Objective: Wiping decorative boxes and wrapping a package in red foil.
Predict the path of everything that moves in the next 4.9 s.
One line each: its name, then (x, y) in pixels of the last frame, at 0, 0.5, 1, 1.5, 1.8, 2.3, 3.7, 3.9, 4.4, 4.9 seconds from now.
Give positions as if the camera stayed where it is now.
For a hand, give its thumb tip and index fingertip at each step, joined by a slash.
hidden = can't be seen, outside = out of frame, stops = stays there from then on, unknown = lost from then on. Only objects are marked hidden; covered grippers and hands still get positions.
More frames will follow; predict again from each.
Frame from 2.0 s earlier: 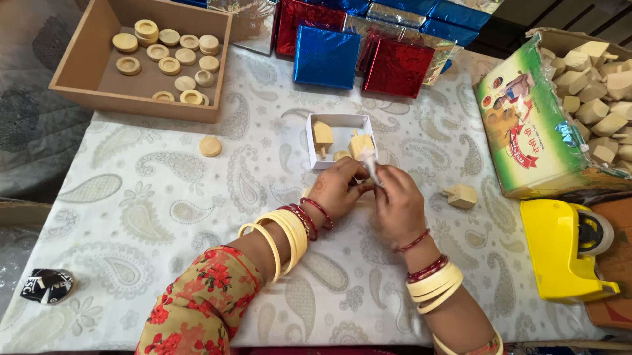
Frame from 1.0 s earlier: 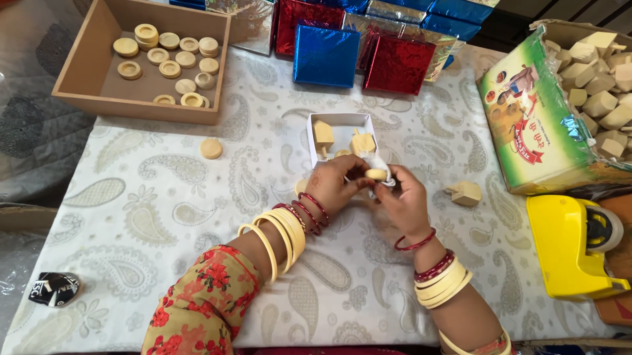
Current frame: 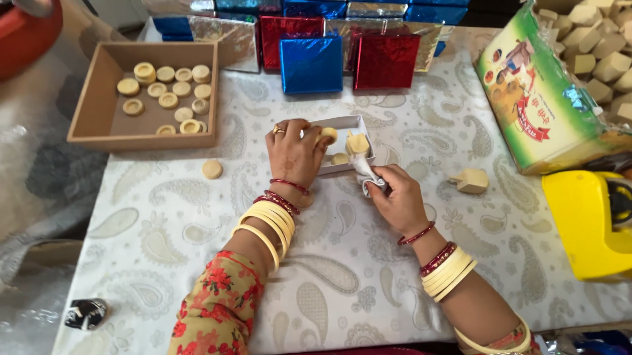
white wiping cloth: (367, 175) (371, 169) (370, 169) (380, 167) (369, 172) (481, 197) hidden outside outside hidden
cream and purple decorative box lid: hidden hidden hidden hidden hidden hidden outside outside outside (621, 319)
round wooden disc: (303, 198) (303, 198) (303, 198) (303, 198) (318, 209) (331, 242) hidden hidden hidden hidden
left hand: (324, 142)/(320, 131) (325, 136)/(318, 133) (331, 129)/(324, 137) (308, 181)/(299, 169) (321, 221)/(322, 200) (335, 238)/(343, 229) (331, 224)/(333, 215) (335, 228)/(334, 217) (347, 234)/(346, 223) (365, 245)/(379, 201)
right hand: (369, 184)/(370, 171) (374, 176)/(376, 165) (374, 178)/(377, 167) (380, 175)/(382, 161) (376, 177)/(377, 168) (424, 192)/(420, 184) outside outside outside outside

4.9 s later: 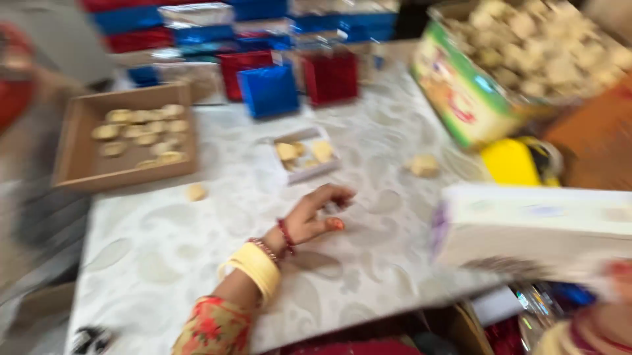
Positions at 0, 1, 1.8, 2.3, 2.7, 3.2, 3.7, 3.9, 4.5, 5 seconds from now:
white wiping cloth: hidden hidden hidden (354, 142) (280, 163) (305, 160) (284, 217) (306, 174) (281, 222) (312, 179)
cream and purple decorative box lid: (533, 232) (324, 162) (346, 151) (291, 162) (307, 167) (298, 201) (290, 189) (308, 200) (287, 185) (303, 195)
white box with tan panel: hidden (288, 183) (128, 234) stops
left hand: (341, 231)/(349, 193) (314, 200)/(282, 134) (239, 163)/(186, 125) (270, 162)/(265, 147) (257, 177)/(275, 150) (264, 193)/(302, 140) (250, 188)/(268, 143) (283, 178)/(320, 174) (240, 172)/(278, 166) (296, 179)/(295, 151)
right hand: (598, 228)/(579, 192) (328, 215)/(317, 177) (360, 185)/(347, 114) (327, 176)/(332, 128) (296, 190)/(280, 160) (308, 179)/(300, 171) (293, 234)/(282, 234) (301, 188)/(304, 187) (291, 238)/(285, 233) (314, 182)/(309, 173)

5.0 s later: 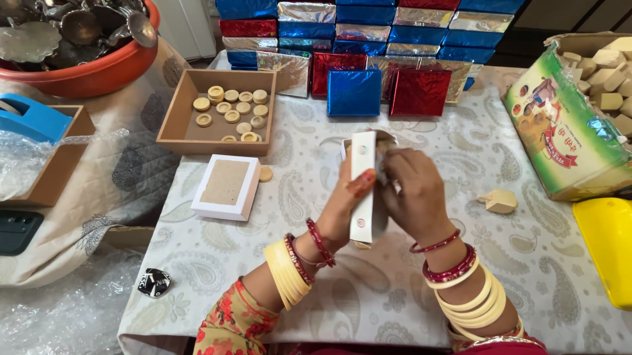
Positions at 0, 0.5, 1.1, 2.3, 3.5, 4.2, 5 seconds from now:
white wiping cloth: (387, 173) (377, 188) (360, 223) (453, 153) (416, 155) (408, 161) (399, 177)
cream and purple decorative box lid: (371, 187) (381, 189) (366, 174) (375, 150) (386, 192) (393, 215) (388, 222)
left hand: (371, 170)/(372, 143) (363, 167)/(376, 182) (346, 161)/(368, 159) (325, 148)/(337, 137) (385, 213)/(385, 218) (390, 211)/(388, 218) (379, 198)/(400, 193)
right hand: (388, 177)/(386, 166) (371, 201)/(372, 202) (366, 228)/(354, 215) (447, 173)/(450, 154) (411, 160)/(420, 153) (407, 161)/(417, 150) (400, 187)/(410, 178)

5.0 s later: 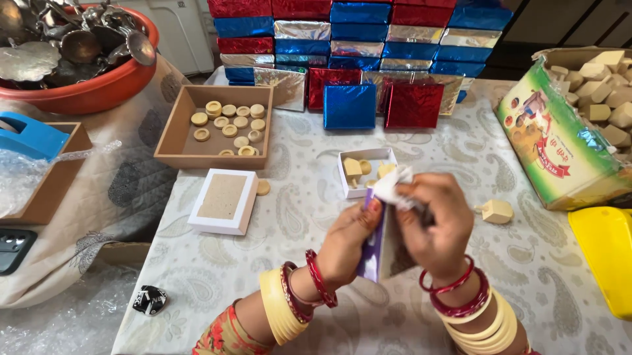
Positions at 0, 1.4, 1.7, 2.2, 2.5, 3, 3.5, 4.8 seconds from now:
white wiping cloth: (395, 187) (415, 199) (412, 237) (406, 233) (431, 158) (426, 168) (409, 196) (383, 241)
cream and purple decorative box lid: (385, 232) (398, 222) (400, 197) (396, 195) (409, 210) (426, 253) (383, 237) (374, 175)
left hand: (375, 208)/(396, 203) (406, 245)/(403, 232) (396, 249)/(403, 231) (394, 250)/(396, 234) (402, 271)/(393, 256) (390, 325)/(394, 264) (393, 262)/(395, 229) (360, 214)/(370, 186)
right hand: (396, 197)/(405, 188) (426, 208)/(432, 195) (419, 259)/(419, 242) (418, 246)/(422, 233) (446, 175)/(443, 167) (444, 197)/(434, 164) (408, 221)/(416, 211) (377, 248)/(379, 265)

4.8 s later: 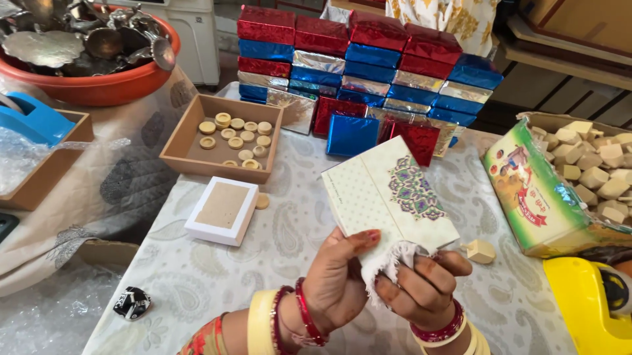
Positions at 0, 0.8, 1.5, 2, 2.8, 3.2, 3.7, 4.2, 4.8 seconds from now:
white wiping cloth: (389, 264) (370, 237) (351, 261) (407, 186) (359, 205) (479, 241) (424, 258) (449, 216) (436, 204)
cream and purple decorative box lid: (389, 200) (363, 220) (311, 244) (385, 242) (349, 179) (443, 203) (415, 191) (424, 232) (432, 242)
left hand: (374, 235)/(384, 210) (344, 261)/(352, 214) (324, 318)/(326, 267) (373, 305)/(383, 284) (318, 211)/(330, 189) (401, 201)/(414, 182) (424, 234)/(369, 150) (401, 214)/(442, 182) (418, 222)/(447, 188)
right hand: (382, 271)/(384, 286) (373, 314)/(360, 246) (454, 294)/(440, 230) (439, 283)/(402, 213) (354, 270)/(356, 219) (498, 207)/(473, 177) (427, 249)/(415, 223) (440, 218)/(447, 201) (412, 228)/(421, 224)

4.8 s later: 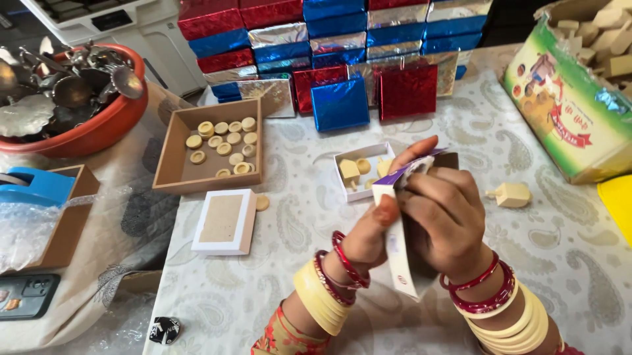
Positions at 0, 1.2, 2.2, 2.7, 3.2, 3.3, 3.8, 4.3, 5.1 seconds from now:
white wiping cloth: (415, 171) (368, 200) (351, 229) (411, 173) (357, 231) (373, 225) (465, 188) (443, 159) (427, 204)
cream and purple decorative box lid: (410, 222) (335, 198) (338, 200) (368, 213) (361, 195) (371, 202) (388, 198) (405, 203) (456, 188)
left hand: (375, 211)/(426, 147) (305, 212)/(340, 113) (269, 219)/(345, 114) (318, 216)/(395, 132) (284, 161)/(355, 115) (326, 165)/(339, 116) (391, 221)/(376, 200) (393, 234)/(394, 217) (423, 259)/(437, 229)
right hand: (394, 204)/(399, 199) (375, 215)/(370, 199) (356, 248)/(345, 237) (406, 181)/(403, 165) (359, 267)/(353, 258) (385, 274)/(381, 259) (445, 181)/(464, 171) (427, 177)/(432, 166) (431, 260)/(428, 217)

